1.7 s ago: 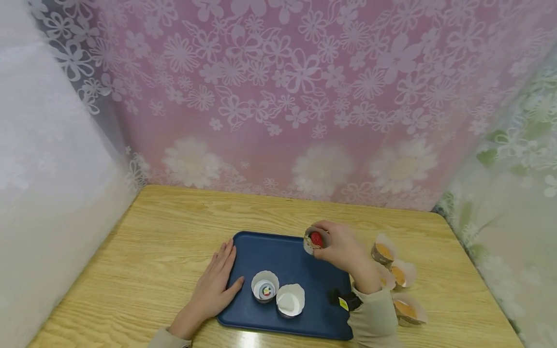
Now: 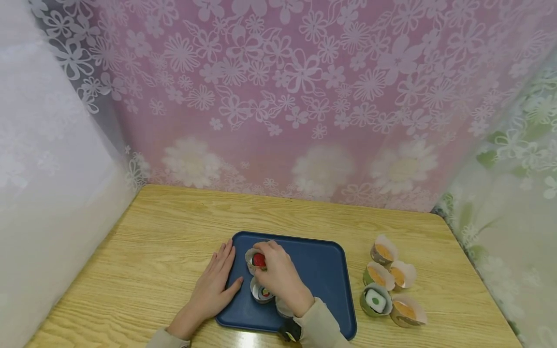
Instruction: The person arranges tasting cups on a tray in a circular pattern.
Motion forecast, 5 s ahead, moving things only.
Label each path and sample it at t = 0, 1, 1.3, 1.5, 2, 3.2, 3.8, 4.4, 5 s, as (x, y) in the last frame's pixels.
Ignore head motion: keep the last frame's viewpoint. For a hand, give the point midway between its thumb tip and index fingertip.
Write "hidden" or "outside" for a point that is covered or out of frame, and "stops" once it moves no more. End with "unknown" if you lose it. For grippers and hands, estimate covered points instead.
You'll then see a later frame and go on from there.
right hand: (261, 257) (263, 254) (274, 245) (287, 240) (340, 235) (405, 264) (402, 269) (404, 275) (410, 273)

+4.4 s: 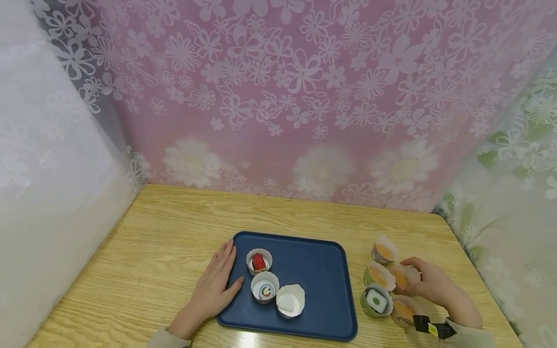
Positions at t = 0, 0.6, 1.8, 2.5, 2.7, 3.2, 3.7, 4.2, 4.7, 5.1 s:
brown paper cup with orange pastry: (404, 278) (409, 281) (406, 259) (349, 241) (332, 240) (297, 249) (286, 255) stops
right hand: (405, 275) (411, 273) (404, 254) (349, 238) (334, 237) (301, 249) (291, 255) (289, 248) stops

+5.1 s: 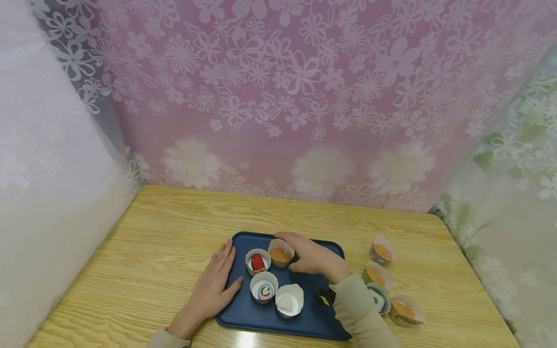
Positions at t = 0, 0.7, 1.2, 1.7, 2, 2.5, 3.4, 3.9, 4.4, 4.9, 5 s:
right hand: (287, 250) (277, 255) (283, 252) (295, 274) (300, 289) (298, 286) (295, 285) (304, 265) (357, 259) (404, 280) (410, 286)

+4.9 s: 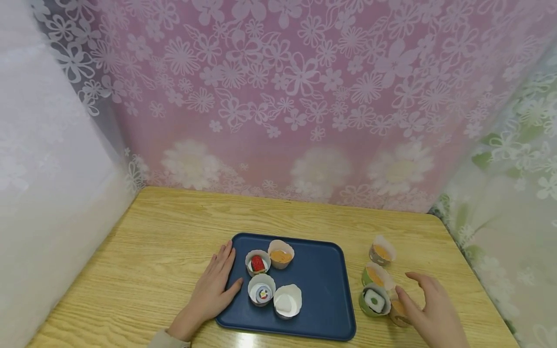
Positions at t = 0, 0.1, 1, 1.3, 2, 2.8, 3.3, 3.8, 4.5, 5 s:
brown paper cup with orange pastry: (402, 310) (402, 310) (404, 309) (405, 310) (404, 308) (417, 300) (384, 287) (339, 287) (314, 304) (312, 302)
right hand: (404, 279) (409, 285) (407, 296) (408, 299) (399, 299) (412, 289) (378, 278) (336, 279) (312, 298) (311, 297)

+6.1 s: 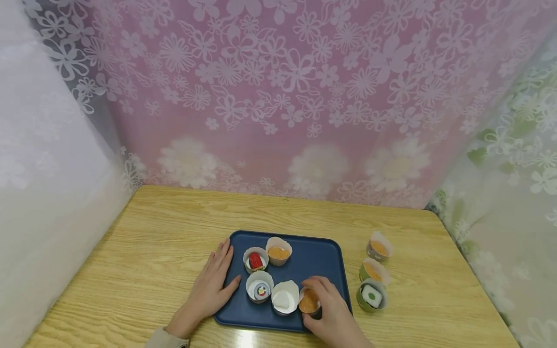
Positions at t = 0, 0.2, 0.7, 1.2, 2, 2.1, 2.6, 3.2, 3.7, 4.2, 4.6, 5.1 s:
green paper cup with cucumber sushi roll: (372, 296) (372, 296) (372, 296) (372, 296) (372, 296) (372, 296) (372, 296) (372, 296) (370, 292) (364, 292) (362, 291) (355, 281)
right hand: (307, 299) (307, 299) (306, 299) (304, 299) (317, 282) (325, 275) (362, 264) (381, 290) (372, 293) (364, 289) (363, 290) (356, 277)

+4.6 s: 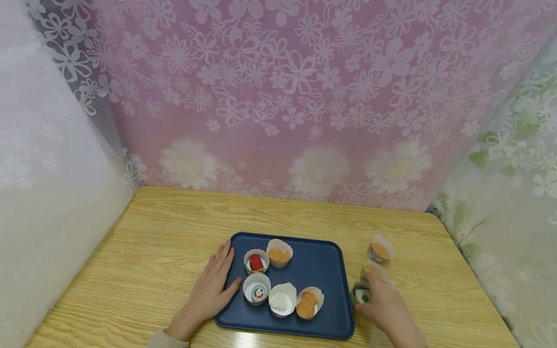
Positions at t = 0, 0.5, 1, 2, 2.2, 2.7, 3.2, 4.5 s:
green paper cup with cucumber sushi roll: (363, 296) (356, 286) (334, 284) (326, 289) stops
right hand: (364, 295) (357, 282) (334, 283) (328, 288) (328, 288) (326, 288) (327, 286) (372, 263)

